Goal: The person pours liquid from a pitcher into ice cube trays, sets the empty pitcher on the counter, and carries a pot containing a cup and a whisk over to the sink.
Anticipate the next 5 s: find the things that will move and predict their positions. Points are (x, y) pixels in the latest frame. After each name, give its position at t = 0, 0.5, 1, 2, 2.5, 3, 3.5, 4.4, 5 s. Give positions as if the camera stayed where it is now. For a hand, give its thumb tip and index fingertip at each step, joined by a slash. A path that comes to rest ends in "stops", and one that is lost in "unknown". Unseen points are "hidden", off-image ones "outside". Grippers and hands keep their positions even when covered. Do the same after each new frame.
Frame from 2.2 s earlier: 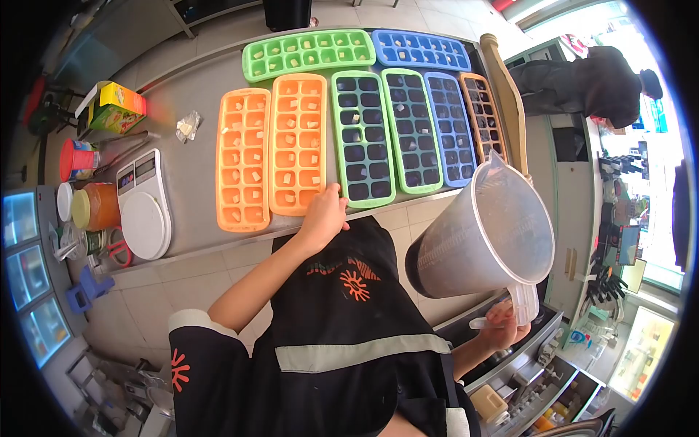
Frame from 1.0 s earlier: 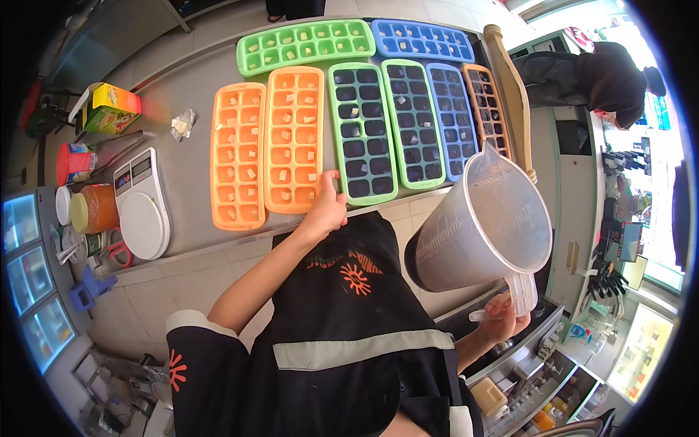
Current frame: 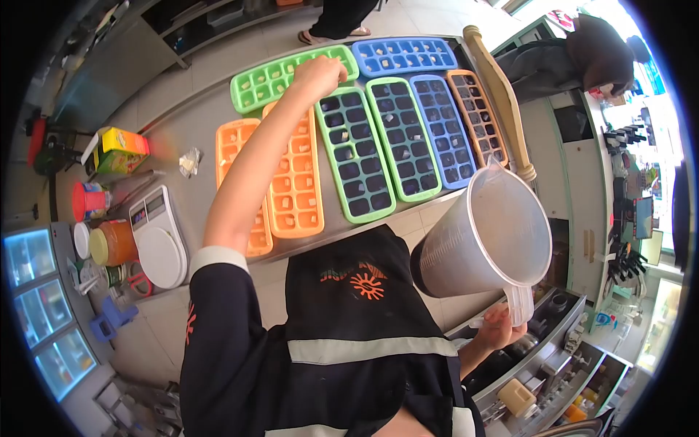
clear plastic measuring pitcher: (488, 237) (494, 248) (489, 244) (487, 242) (489, 241) (491, 245) (482, 239) (373, 260) (365, 260)
left hand: (334, 77)/(340, 78) (337, 87)/(347, 86) (336, 87)/(342, 84) (335, 86)/(343, 84) (336, 86)/(345, 83) (338, 85)/(346, 83) (285, 119)/(281, 123) (223, 235)/(224, 223) (203, 258)/(204, 246)
right hand: (507, 318)/(504, 312) (504, 326)/(499, 321) (502, 326)/(498, 318) (503, 322)/(496, 317) (502, 324)/(497, 317) (502, 330)/(501, 322) (505, 338)/(510, 320) (429, 309)/(443, 313) (414, 297)/(433, 304)

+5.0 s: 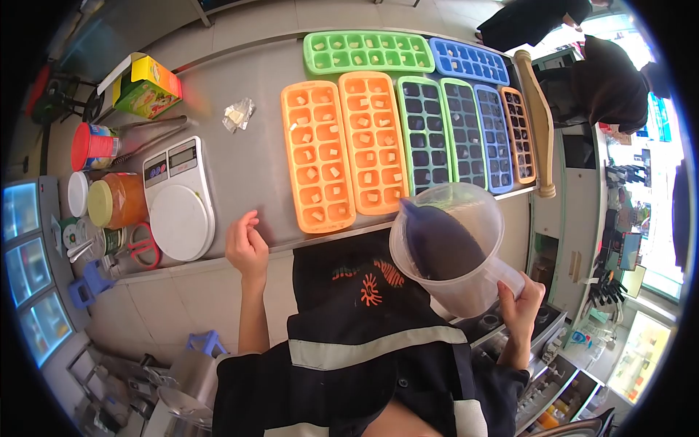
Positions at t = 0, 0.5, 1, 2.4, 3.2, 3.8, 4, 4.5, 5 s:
clear plastic measuring pitcher: (451, 247) (441, 246) (433, 240) (442, 226) (441, 223) (449, 219) (455, 210) (458, 206) (462, 198)
right hand: (497, 282)/(508, 289) (492, 286)/(504, 289) (488, 282)/(501, 285) (495, 261)/(510, 268) (495, 257)/(508, 265) (506, 250)/(514, 253) (515, 239)/(519, 239) (520, 231)/(522, 230) (529, 222)/(530, 221)

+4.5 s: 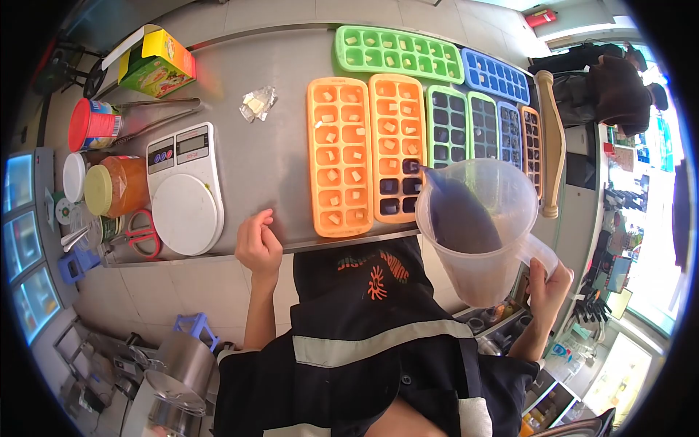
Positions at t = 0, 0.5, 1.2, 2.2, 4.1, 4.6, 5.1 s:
clear plastic measuring pitcher: (478, 228) (483, 222) (490, 204) (493, 176) (476, 144) (475, 148) (474, 161)
right hand: (532, 261)/(534, 259) (542, 254)/(542, 252) (561, 227)/(555, 239) (566, 187)/(561, 197) (553, 133)/(550, 148) (550, 142)/(549, 156) (549, 161)/(547, 175)

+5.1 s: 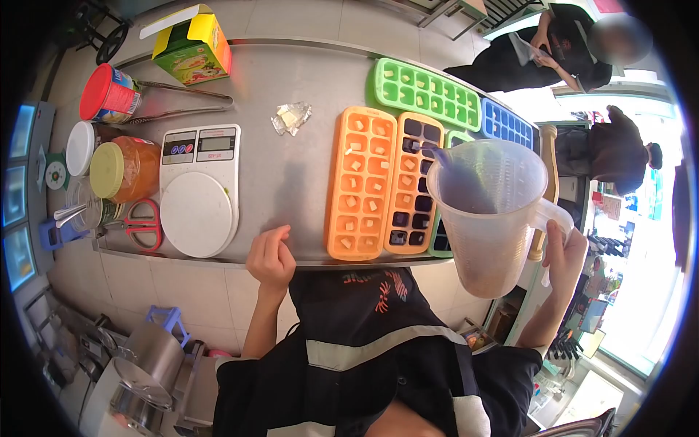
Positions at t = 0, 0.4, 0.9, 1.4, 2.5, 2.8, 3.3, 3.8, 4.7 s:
clear plastic measuring pitcher: (487, 212) (484, 222) (482, 231) (478, 246) (491, 271) (501, 276) (442, 290) (434, 288) (436, 278)
right hand: (550, 222)/(545, 231) (545, 233)/(543, 242) (541, 250)/(539, 248) (535, 270)/(536, 266) (541, 322)/(533, 321) (547, 345)/(539, 330) (496, 335)/(510, 333) (482, 329)/(496, 324) (487, 314)/(500, 314)

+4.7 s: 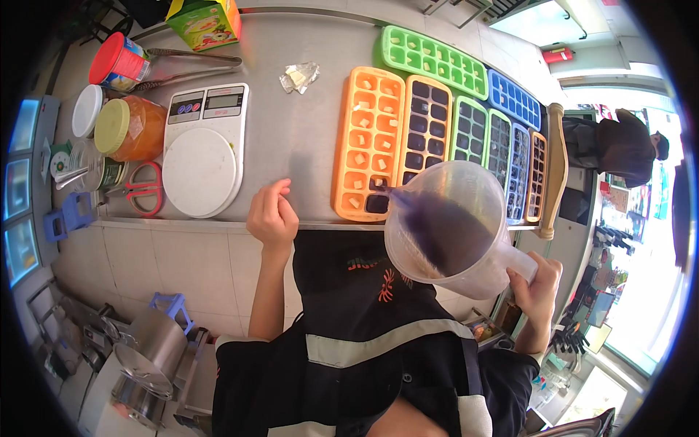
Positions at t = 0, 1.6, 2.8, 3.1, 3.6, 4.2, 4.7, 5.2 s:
clear plastic measuring pitcher: (451, 231) (472, 191) (477, 162) (476, 152) (476, 137) (468, 125) (460, 118) (458, 127)
right hand: (509, 269)/(522, 270) (537, 224)/(545, 216) (552, 172)/(555, 178) (551, 155)/(554, 165) (551, 129)/(555, 141) (544, 113)/(552, 131) (541, 97)/(546, 118) (536, 113)/(542, 126)

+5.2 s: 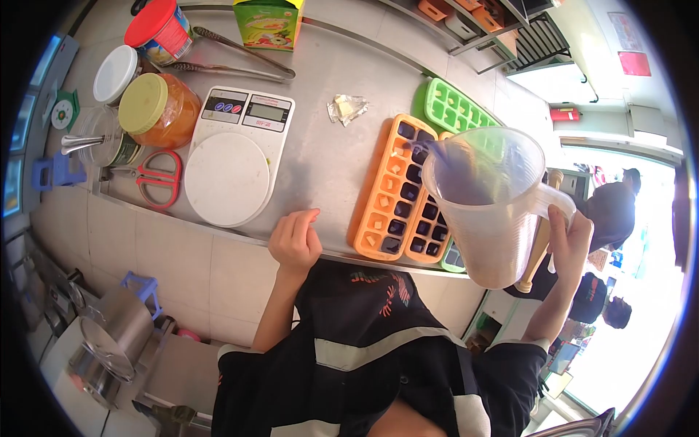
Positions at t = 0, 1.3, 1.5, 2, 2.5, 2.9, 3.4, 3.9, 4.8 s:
clear plastic measuring pitcher: (486, 202) (474, 213) (472, 216) (469, 227) (464, 239) (458, 250) (454, 264) (450, 279) (471, 294)
right hand: (551, 208)/(551, 216) (536, 221)/(539, 222) (534, 226)/(538, 227) (529, 240)/(534, 239) (523, 258)/(527, 250) (515, 274)/(522, 270) (505, 295)/(517, 289) (497, 313)/(510, 308) (518, 344)/(517, 340)

